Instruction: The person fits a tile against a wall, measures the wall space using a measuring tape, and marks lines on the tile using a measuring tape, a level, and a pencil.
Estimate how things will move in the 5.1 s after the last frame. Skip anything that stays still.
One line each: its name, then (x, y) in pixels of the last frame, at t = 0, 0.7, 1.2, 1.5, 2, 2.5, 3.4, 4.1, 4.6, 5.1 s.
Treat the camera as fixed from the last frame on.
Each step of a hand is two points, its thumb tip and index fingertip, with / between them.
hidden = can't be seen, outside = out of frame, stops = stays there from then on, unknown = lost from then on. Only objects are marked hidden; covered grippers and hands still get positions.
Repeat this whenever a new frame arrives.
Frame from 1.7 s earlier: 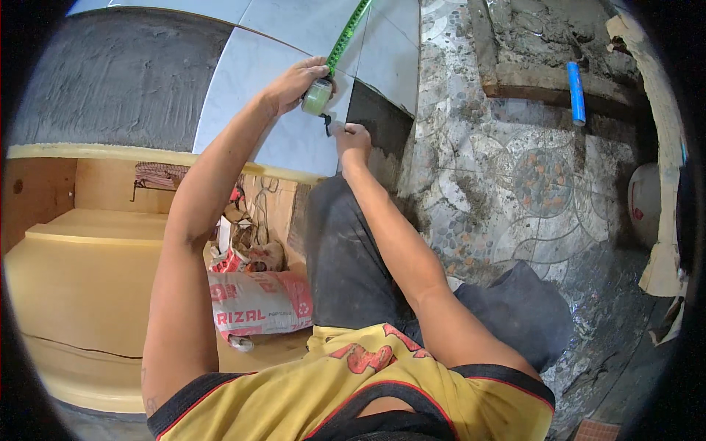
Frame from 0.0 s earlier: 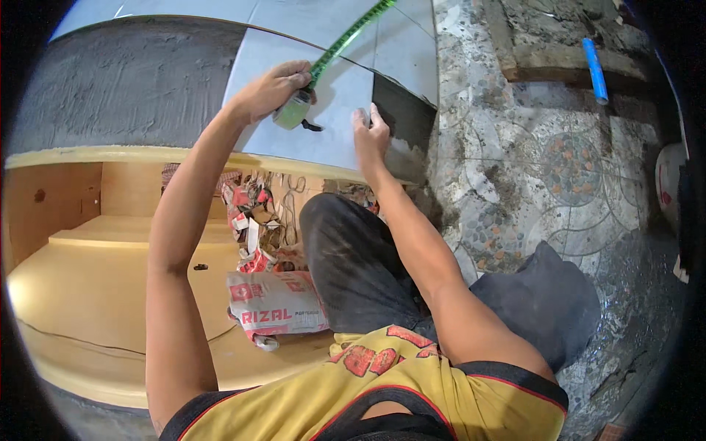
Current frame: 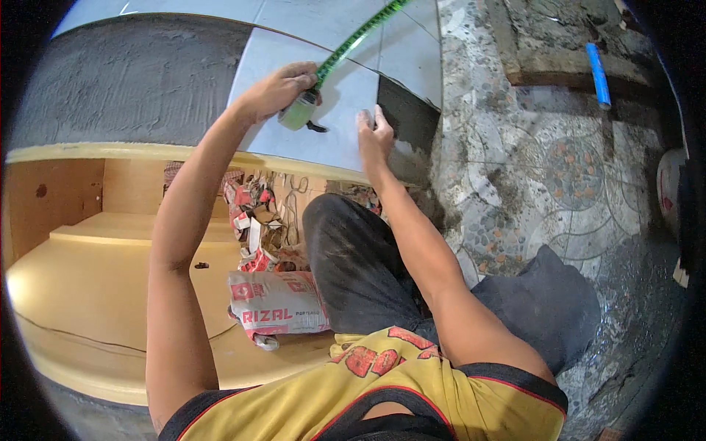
green measuring tape: (299, 110) (301, 112) (303, 113) (302, 111) (314, 110) (310, 112) (266, 31) (298, 44) stops
white ceramic tile: (309, 116) (315, 107) (322, 106) (322, 109) (312, 117) (305, 126) (296, 103) stops
left hand: (315, 76)/(317, 87) (320, 80)/(322, 90) (323, 81)/(323, 93) (319, 77)/(319, 88) (334, 79)/(331, 91) (329, 81)/(330, 91) (260, 24)/(252, 26) (292, 35)/(286, 37) (283, 38)/(286, 38) (285, 41)/(286, 38)

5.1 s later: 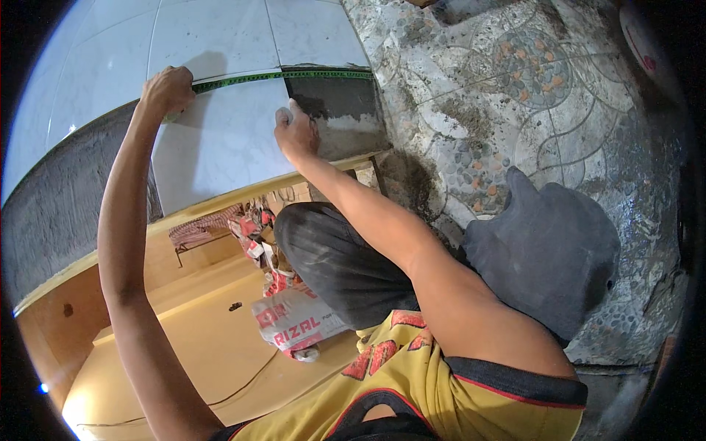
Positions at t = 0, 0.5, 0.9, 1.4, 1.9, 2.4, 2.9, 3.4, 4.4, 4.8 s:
green measuring tape: (197, 87) (200, 89) (201, 93) (220, 83) (220, 82) (219, 82) (218, 82) (200, 82) (184, 89) (93, 180)
white ceramic tile: (223, 141) (226, 141) (227, 141) (237, 133) (236, 132) (233, 134) (232, 134) (227, 138) (222, 139) (225, 146)
left hand: (182, 94)/(183, 89) (184, 91)/(187, 86) (183, 92)/(181, 90) (198, 83)/(198, 85) (196, 81)/(196, 84) (196, 83)/(196, 82) (196, 81)/(196, 80) (186, 83)/(194, 81) (173, 88)/(181, 84) (78, 193)/(81, 184)

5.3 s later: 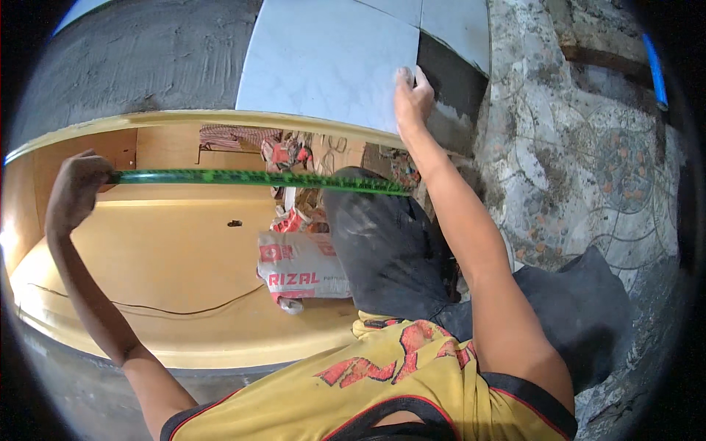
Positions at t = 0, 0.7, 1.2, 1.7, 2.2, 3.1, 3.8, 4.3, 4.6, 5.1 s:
green measuring tape: (116, 178) (236, 151) (254, 131) (260, 127) (256, 133) stops
left hand: (100, 177)/(104, 172) (222, 146)/(231, 143) (243, 129)/(256, 118) (245, 126)/(260, 111) (240, 132)/(256, 116) (246, 129)/(258, 115) (247, 130)/(252, 123) stops

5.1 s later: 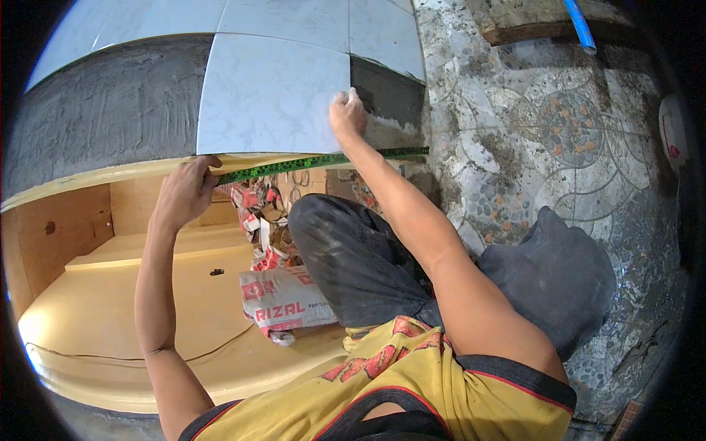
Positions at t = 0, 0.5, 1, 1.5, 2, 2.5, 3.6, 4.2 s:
green measuring tape: (222, 179) (226, 179) (227, 180) (240, 186) (259, 173) (255, 171) (264, 161) (264, 163)
white ceramic tile: (276, 96) (279, 96) (279, 96) (278, 93) (273, 94) (265, 105) (280, 121) (278, 118)
left hand: (210, 178)/(214, 166) (213, 180)/(216, 165) (215, 176)/(215, 167) (221, 189)/(221, 192) (242, 177)/(244, 174) (239, 175)/(242, 171) (245, 169)/(249, 156) (244, 172)/(247, 159)

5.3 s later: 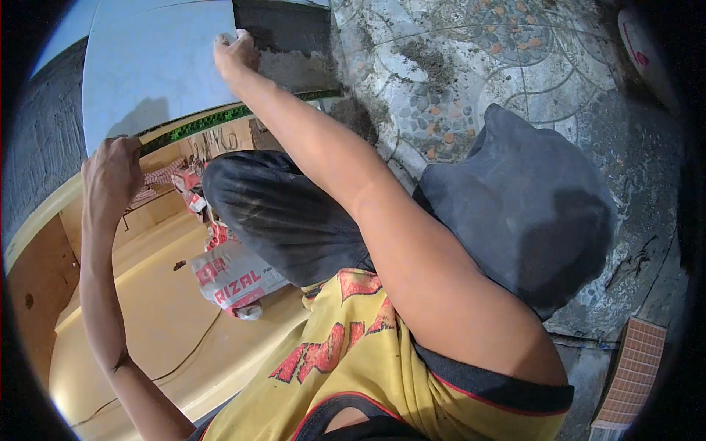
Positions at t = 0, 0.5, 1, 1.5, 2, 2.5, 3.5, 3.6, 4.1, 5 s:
green measuring tape: (147, 148) (152, 145) (156, 172) (215, 179) (288, 181) (312, 180) (346, 148) (340, 140) (343, 88) (407, 89)
white ceramic tile: (161, 61) (160, 71) (169, 69) (269, 21) outside (433, 54) (453, 43) (432, 48) (414, 51) (414, 51)
left hand: (129, 152)/(132, 152) (133, 152)/(139, 146) (139, 180)/(140, 177) (202, 190)/(199, 184) (311, 177)/(305, 170) (329, 190)/(338, 183) (332, 152)/(335, 145) (325, 146)/(329, 139) (331, 93)/(339, 91) (396, 92)/(399, 88)
right hand: (219, 39)/(240, 33) (221, 40)/(239, 31) (222, 39)/(244, 34) outside outside/(503, 11) (502, 26)/(527, 30) (514, 37)/(522, 42) (496, 29)/(504, 29) unknown

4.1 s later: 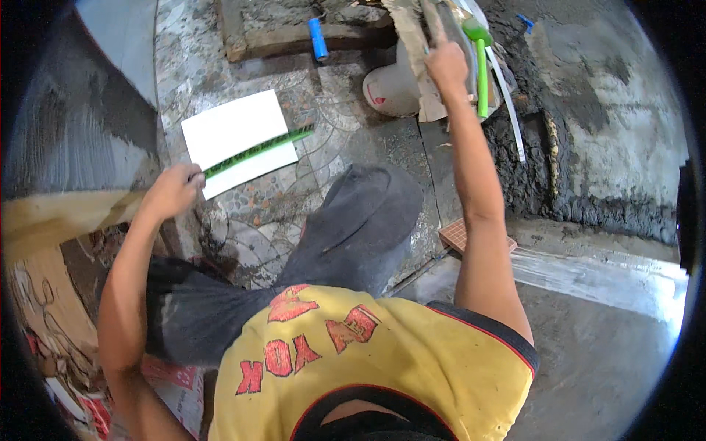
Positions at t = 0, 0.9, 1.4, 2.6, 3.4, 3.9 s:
green measuring tape: (206, 174) (217, 180) (216, 187) (205, 194) (204, 194) (210, 194)
blue pencil: (395, 102) (335, 139) (281, 155) (301, 143) (324, 146) (317, 147)
left hand: (200, 179)/(199, 178) (210, 184)/(208, 182) (212, 189)/(205, 187) (194, 199)/(196, 194) (197, 199)/(194, 197) (200, 197)/(199, 194)
right hand: (436, 51)/(440, 42) (318, 140)/(322, 140) (286, 161)/(280, 156) (292, 139)/(294, 143) (310, 153)/(310, 152) (302, 153)/(301, 153)

